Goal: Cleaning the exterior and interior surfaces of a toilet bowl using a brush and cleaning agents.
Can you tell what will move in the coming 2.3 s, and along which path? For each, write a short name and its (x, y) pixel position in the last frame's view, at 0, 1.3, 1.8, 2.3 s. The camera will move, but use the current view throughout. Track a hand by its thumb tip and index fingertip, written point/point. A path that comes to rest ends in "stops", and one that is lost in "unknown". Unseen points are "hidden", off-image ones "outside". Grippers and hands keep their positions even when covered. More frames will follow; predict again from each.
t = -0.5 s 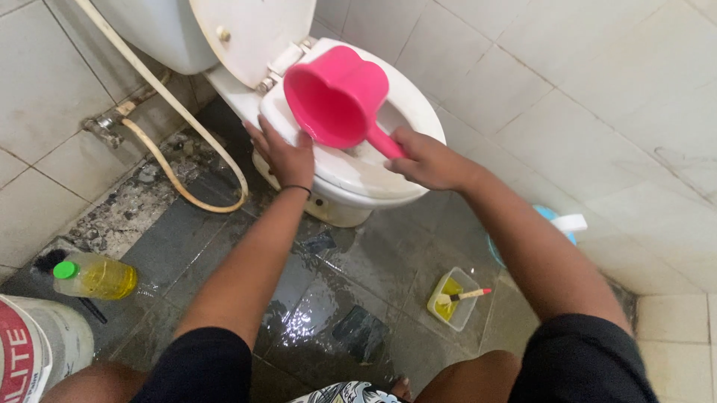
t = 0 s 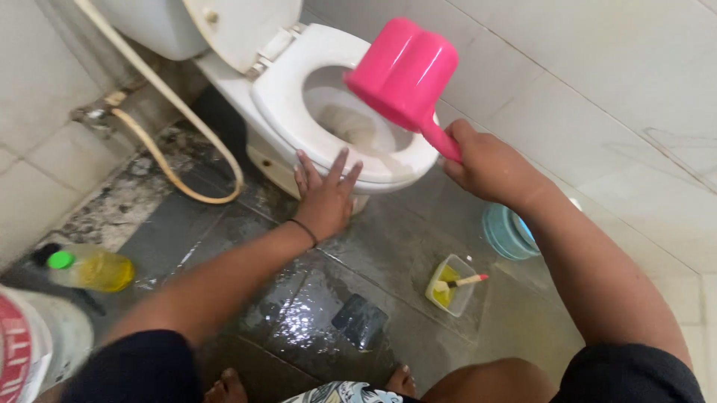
right hand: (442, 163)/(451, 142) (378, 249)/(374, 254) (401, 251)/(387, 259) (386, 257)/(405, 271)

